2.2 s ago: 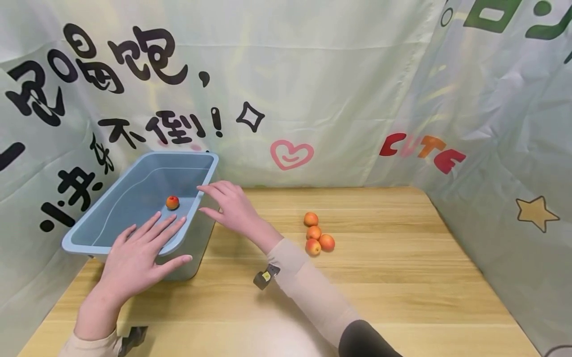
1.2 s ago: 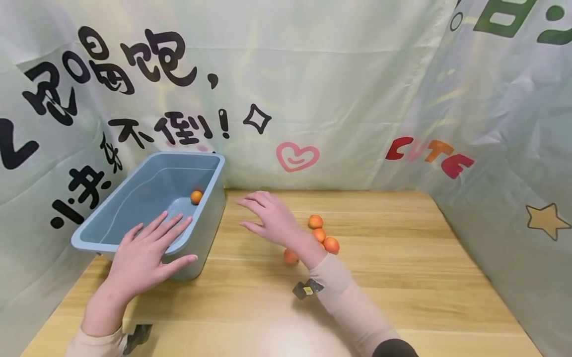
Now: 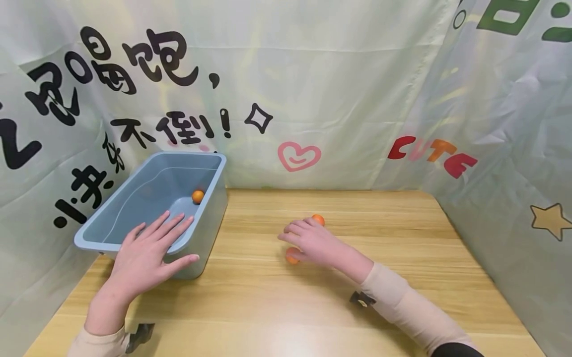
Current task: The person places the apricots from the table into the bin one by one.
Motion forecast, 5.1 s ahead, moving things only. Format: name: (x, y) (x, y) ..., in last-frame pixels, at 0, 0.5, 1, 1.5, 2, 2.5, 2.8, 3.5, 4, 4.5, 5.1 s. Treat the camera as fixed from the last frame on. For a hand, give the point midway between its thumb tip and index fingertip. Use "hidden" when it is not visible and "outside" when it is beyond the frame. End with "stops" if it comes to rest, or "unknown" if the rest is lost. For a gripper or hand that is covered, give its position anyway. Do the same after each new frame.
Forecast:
orange apricot: (293, 256) (293, 256) (292, 257) (285, 254) (275, 246) (262, 238) (254, 231) (237, 205) (219, 196) (205, 195) (192, 201)
right hand: (288, 247) (292, 256) (294, 259) (288, 255) (276, 248) (263, 240) (254, 233) (236, 206) (217, 199) (203, 195) (197, 194)

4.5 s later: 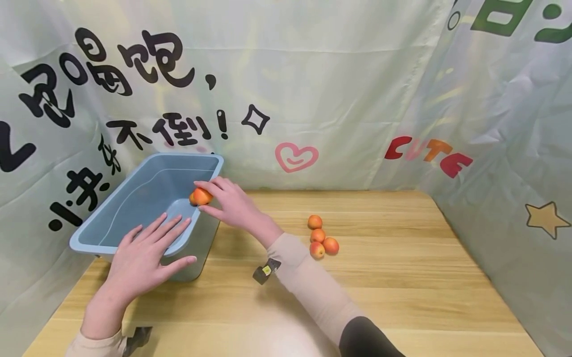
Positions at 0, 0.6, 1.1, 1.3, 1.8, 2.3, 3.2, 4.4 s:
orange apricot: (202, 196) (189, 202) hidden hidden hidden hidden hidden hidden
right hand: (200, 197) (194, 195) (208, 200) (215, 204) (231, 212) (249, 220) (285, 231) (319, 252)

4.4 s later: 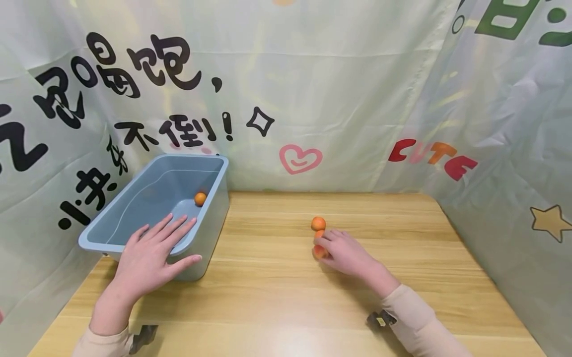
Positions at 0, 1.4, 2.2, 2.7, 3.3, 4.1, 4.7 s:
red-yellow apricot: (320, 251) (297, 246) (271, 231) (251, 223) (236, 217) (212, 198) (201, 196)
right hand: (322, 253) (298, 248) (272, 234) (251, 226) (234, 219) (210, 199) (200, 197)

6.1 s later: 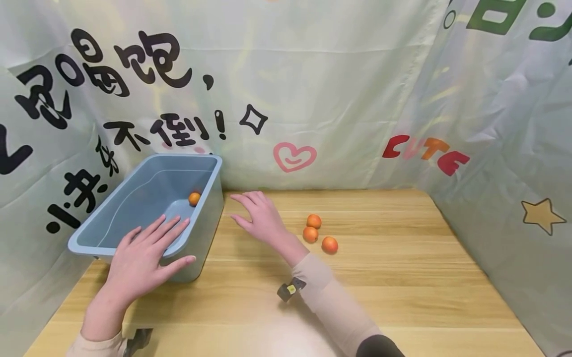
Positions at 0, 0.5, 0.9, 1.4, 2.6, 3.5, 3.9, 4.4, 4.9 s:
red-orange apricot: (330, 245) (330, 245) (330, 245) hidden (329, 245) (316, 250) (304, 247) (285, 241) (266, 235)
right hand: (234, 207) (258, 210) (277, 214) (296, 219) (330, 245) (317, 250) (304, 248) (287, 243) (268, 236)

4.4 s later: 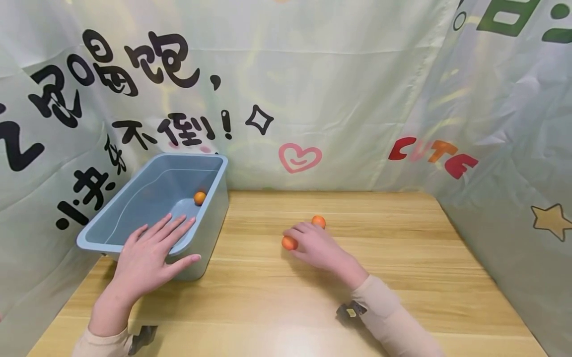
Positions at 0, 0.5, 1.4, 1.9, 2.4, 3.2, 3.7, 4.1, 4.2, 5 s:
red-orange apricot: (290, 242) (271, 235) (237, 213) (216, 201) (197, 197) (182, 238) hidden hidden hidden hidden
right hand: (291, 244) (272, 237) (237, 215) (215, 202) (196, 198) (198, 199) (218, 204) (239, 210) (242, 211) (286, 227)

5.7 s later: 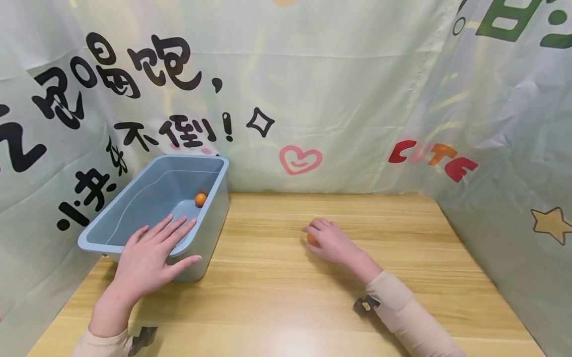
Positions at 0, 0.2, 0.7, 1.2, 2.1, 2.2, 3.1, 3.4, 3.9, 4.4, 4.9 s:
orange apricot: (313, 239) (315, 239) (318, 241) (307, 240) (271, 227) (269, 225) (241, 204) (231, 195) (209, 188) (200, 191) hidden
right hand: (309, 238) (312, 240) (318, 243) (307, 242) (272, 229) (269, 227) (239, 205) (229, 196) (206, 190) (197, 192) (201, 192)

